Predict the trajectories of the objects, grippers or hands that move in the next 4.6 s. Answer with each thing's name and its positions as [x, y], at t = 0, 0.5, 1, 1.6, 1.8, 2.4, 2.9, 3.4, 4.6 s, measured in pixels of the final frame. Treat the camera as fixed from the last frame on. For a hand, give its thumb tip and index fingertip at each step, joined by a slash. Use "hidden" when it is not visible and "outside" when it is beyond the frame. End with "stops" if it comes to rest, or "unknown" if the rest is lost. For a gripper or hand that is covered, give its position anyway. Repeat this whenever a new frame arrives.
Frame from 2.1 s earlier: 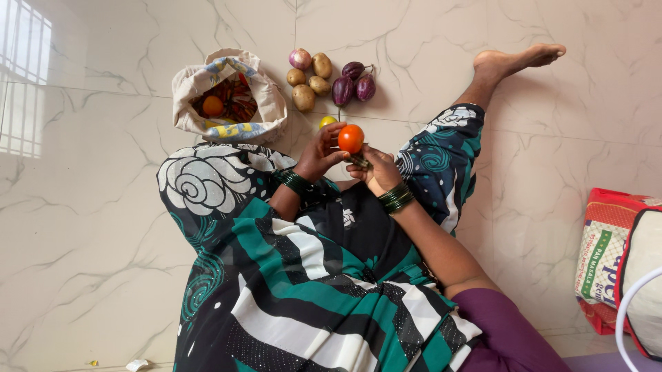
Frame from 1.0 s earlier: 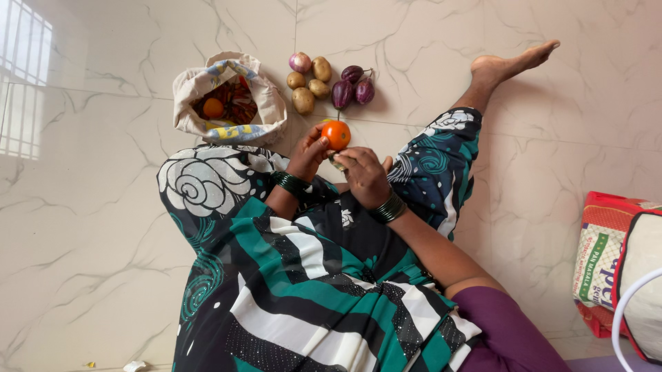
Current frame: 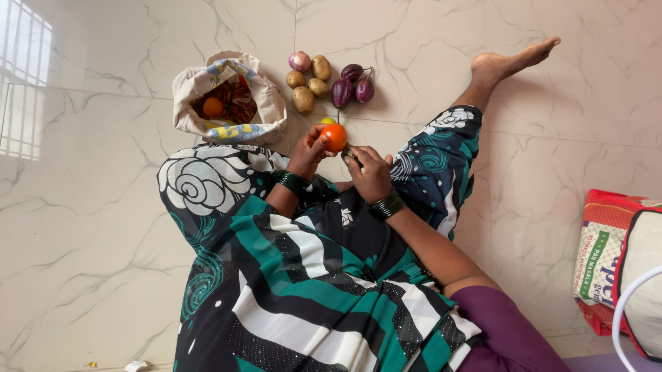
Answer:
red tomato: [333, 137] [333, 132] [330, 147] [340, 140] [339, 146] [354, 149] [352, 152] stops
small green checkered cloth: [352, 156] [361, 147] [363, 145] [356, 141] [349, 146] hidden hidden hidden [361, 149]
left hand: [324, 136]/[330, 128] [330, 137]/[320, 111] [323, 133]/[335, 130] [331, 140]/[337, 128] [334, 146]/[340, 131] [346, 163]/[340, 127] [344, 156]/[349, 148] [347, 165]/[349, 146] [345, 164]/[343, 146]
right hand: [348, 160]/[350, 148] [367, 146]/[361, 140] [368, 144]/[365, 139] [365, 154]/[355, 138] [349, 160]/[347, 135] [371, 140]/[356, 134] [356, 159]/[362, 138] [360, 147]/[353, 135] [359, 148]/[356, 139]

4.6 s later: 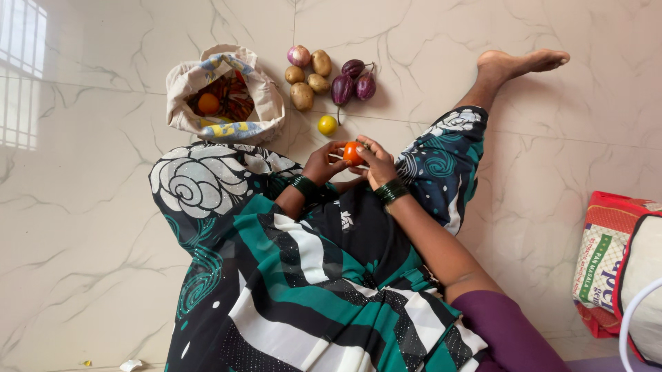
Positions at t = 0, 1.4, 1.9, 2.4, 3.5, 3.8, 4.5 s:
red tomato: [353, 154] [331, 133] stops
orange tomato: [208, 103] [208, 103] [218, 99] [246, 80] [338, 132] [350, 140] [354, 141]
small green checkered cloth: [363, 150] [359, 137] [360, 135] [363, 128] [344, 119] hidden hidden
left hand: [347, 164]/[345, 146] [279, 107]/[275, 104] [215, 100]/[210, 96] [249, 89]/[236, 68] [336, 136]/[340, 122] [348, 155]/[347, 124] [354, 155]/[351, 128]
right hand: [361, 149]/[358, 139] [354, 135]/[353, 127] [357, 133]/[356, 126] [358, 131]/[360, 116] [347, 140]/[343, 120] [362, 130]/[353, 119] [367, 139]/[362, 122]

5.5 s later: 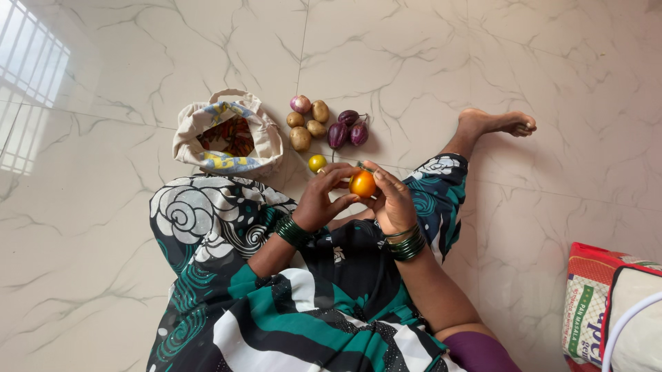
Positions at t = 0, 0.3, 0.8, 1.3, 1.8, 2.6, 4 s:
orange tomato: [363, 184] [357, 185] [356, 188] [358, 191] [345, 188] [343, 191] [351, 196]
small green checkered cloth: [364, 167] [371, 176] [358, 173] [360, 175] [358, 179] [357, 196] [372, 198]
left hand: [358, 199]/[356, 168] [355, 195]/[354, 176] [354, 205]/[352, 175] [354, 207]/[351, 179] [348, 204]/[342, 174] [345, 207]/[339, 180] [356, 215]/[348, 181]
right hand: [380, 177]/[369, 165] [366, 188]/[363, 174] [372, 179]/[361, 169] [371, 182]/[361, 173] [368, 185]/[361, 175] [357, 202]/[356, 193] [368, 203]/[367, 194]

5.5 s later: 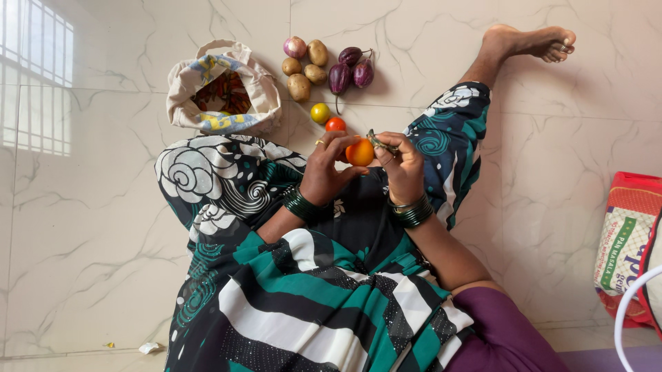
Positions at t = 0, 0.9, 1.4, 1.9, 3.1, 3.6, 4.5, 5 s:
orange tomato: [360, 152] [345, 107] [347, 116] [356, 115] [334, 102] [340, 103] stops
small green checkered cloth: [381, 144] [370, 124] [366, 136] [371, 122] [355, 119] [362, 121] [368, 123] [369, 126]
left hand: [366, 172]/[356, 136] [356, 127]/[344, 100] [355, 130]/[346, 107] [319, 119]/[312, 108] [336, 141]/[325, 104] [276, 91]/[268, 81] [208, 96]/[184, 69] [218, 75]/[200, 63]
right hand: [378, 148]/[378, 138] [363, 126]/[364, 119] [370, 116]/[362, 117] [360, 120]/[365, 112] [354, 121]/[351, 101] [362, 121]/[361, 104] [367, 123]/[366, 107] [368, 125]/[366, 110]

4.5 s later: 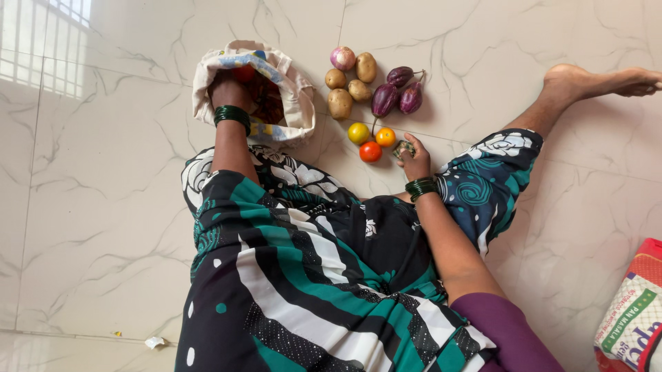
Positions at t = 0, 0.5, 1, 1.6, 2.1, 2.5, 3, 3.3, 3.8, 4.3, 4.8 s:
small green checkered cloth: [403, 150] [403, 153] [402, 152] [399, 152] [408, 150] [424, 139] [429, 139] [427, 141] [410, 151] [405, 150] [430, 143]
large oblong potato: hidden hidden hidden hidden [347, 110] [379, 130] [383, 143] [383, 157] [382, 156] [380, 162] [385, 136]
left hand: [252, 97]/[234, 67] [266, 78]/[250, 63] [254, 98]/[235, 75] [272, 102]/[247, 84] [334, 104]/[345, 88] [355, 112]/[375, 117] [373, 122]/[382, 130] [382, 139]/[392, 135] [395, 152]/[392, 145] [387, 145]/[385, 143] [371, 126]/[382, 118]
right hand: [402, 150]/[404, 134] [403, 152]/[403, 137] [401, 152]/[401, 137] [399, 152]/[398, 138] [408, 150]/[412, 136] [426, 142]/[432, 115] [426, 143]/[430, 124] [423, 145]/[432, 121] [417, 146]/[412, 133] [394, 162]/[403, 140] [427, 150]/[431, 131]

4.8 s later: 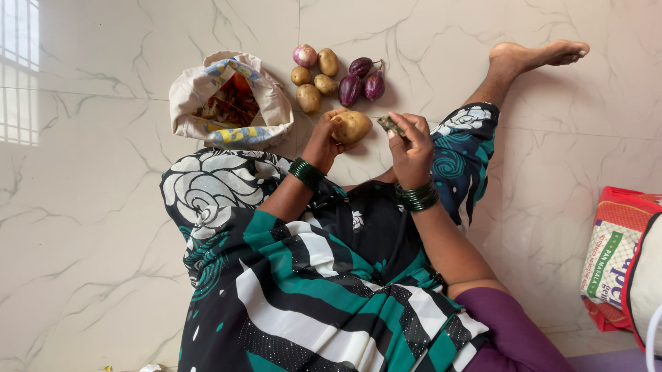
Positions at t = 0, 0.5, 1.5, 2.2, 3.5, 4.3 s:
small green checkered cloth: [392, 126] [371, 138] [379, 120] hidden hidden hidden
large oblong potato: [351, 127] [354, 128] [363, 128] [353, 143] [76, 194] [149, 125]
left hand: [335, 119]/[345, 110] [350, 125]/[354, 113] [344, 127]/[347, 115] [353, 152]/[352, 125] [37, 180]/[31, 179] [142, 96]/[130, 86]
right hand: [391, 133]/[391, 114] [367, 146]/[363, 130] [378, 126]/[377, 107] [365, 125]/[358, 122] [472, 147]/[476, 150] [557, 208]/[556, 212]

